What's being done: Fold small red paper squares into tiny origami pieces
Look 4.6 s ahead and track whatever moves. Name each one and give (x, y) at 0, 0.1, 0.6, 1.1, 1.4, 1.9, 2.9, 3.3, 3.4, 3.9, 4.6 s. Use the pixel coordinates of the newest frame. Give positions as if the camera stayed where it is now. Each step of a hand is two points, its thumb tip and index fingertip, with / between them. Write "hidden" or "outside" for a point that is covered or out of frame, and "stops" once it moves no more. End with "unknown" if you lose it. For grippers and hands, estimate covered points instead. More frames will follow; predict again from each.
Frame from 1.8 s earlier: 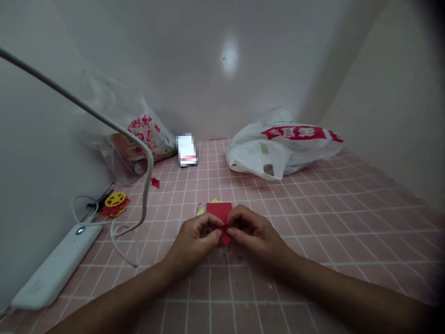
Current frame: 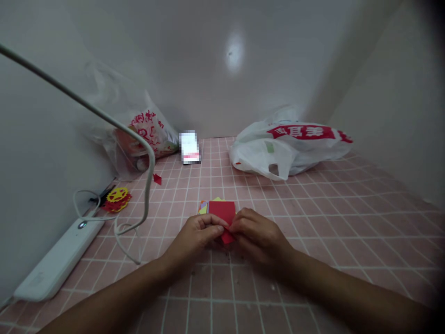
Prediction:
left hand: (228, 227)/(228, 230) (229, 225)/(227, 231) (229, 223)/(225, 228) (231, 228)/(226, 229) (231, 228)/(225, 230) (230, 228)/(225, 230) (222, 215)/(227, 226) (226, 226)/(224, 223) (227, 228)/(224, 224) (225, 231)/(228, 227) (226, 228)/(226, 225)
right hand: (237, 232)/(233, 241) (237, 232)/(230, 239) (233, 225)/(234, 231) (231, 227)/(233, 233) (231, 227)/(234, 234) (232, 228)/(234, 235) (233, 225)/(236, 232) (234, 223)/(236, 231) (234, 223)/(236, 230) (234, 229)/(236, 234) (234, 227)/(236, 234)

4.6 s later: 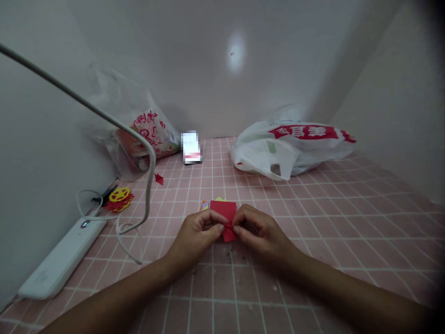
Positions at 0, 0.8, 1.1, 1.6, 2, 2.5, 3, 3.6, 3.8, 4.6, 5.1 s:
left hand: (228, 227)/(228, 225) (229, 228)/(227, 227) (224, 224)/(223, 224) (228, 226)/(226, 228) (227, 225)/(224, 227) (225, 217)/(228, 226) (229, 225)/(225, 227) (231, 227)/(227, 230) (229, 226)/(225, 231) (229, 220)/(224, 226) (226, 215)/(226, 223)
right hand: (236, 227)/(237, 234) (235, 226)/(236, 232) (235, 220)/(235, 229) (234, 227)/(235, 234) (233, 225)/(234, 233) (233, 225)/(236, 233) (234, 223)/(236, 233) (234, 226)/(237, 236) (234, 223)/(238, 235) (231, 234)/(228, 237) (233, 231)/(229, 233)

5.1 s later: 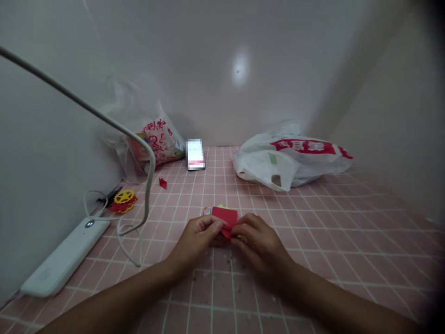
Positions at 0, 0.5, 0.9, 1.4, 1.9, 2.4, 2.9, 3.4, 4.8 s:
left hand: (228, 222)/(228, 230) (230, 225)/(232, 227) (234, 233)/(232, 226) (232, 232)/(231, 228) (233, 230)/(230, 228) (231, 229)/(229, 227) (231, 227)/(228, 225) (230, 229)/(227, 227) (230, 230)/(225, 220)
right hand: (235, 238)/(231, 240) (242, 230)/(239, 236) (241, 228)/(240, 235) (238, 231)/(242, 237) (238, 232)/(243, 238) (236, 231)/(243, 237) (235, 231)/(241, 225) (233, 232)/(233, 229) (232, 233)/(236, 238)

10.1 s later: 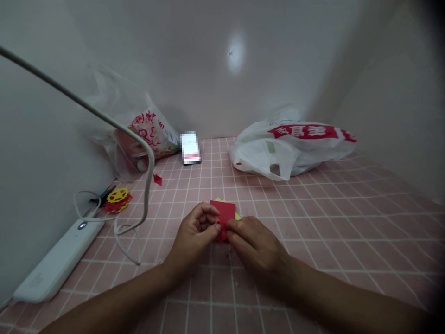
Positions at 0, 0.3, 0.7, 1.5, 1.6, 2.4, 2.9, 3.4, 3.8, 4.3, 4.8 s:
small folded red origami paper: (223, 232) (224, 231) (224, 230) (226, 232) (225, 232) (226, 228) (224, 231) (224, 231) (223, 232) (226, 233) (229, 220)
right hand: (229, 240)/(221, 241) (230, 241)/(221, 242) (235, 227)/(229, 230) (228, 228)/(233, 237) (228, 229)/(234, 237) (235, 227)/(233, 233) (232, 228)/(232, 238) (233, 228)/(232, 239) (232, 229)/(231, 239) (226, 228)/(233, 238) (232, 218)/(236, 227)

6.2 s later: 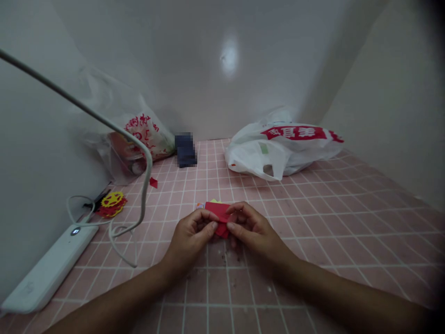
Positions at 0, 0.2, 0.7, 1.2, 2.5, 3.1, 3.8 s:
left hand: (220, 223)/(218, 223) (220, 226)/(219, 225) (218, 227)/(218, 228) (224, 229)/(221, 230) (221, 232)/(219, 236) (221, 233)/(217, 236) (220, 231)/(216, 234)
right hand: (226, 225)/(227, 221) (225, 226)/(229, 229) (228, 229)/(225, 229) (229, 225)/(227, 224) (226, 227)/(230, 228) stops

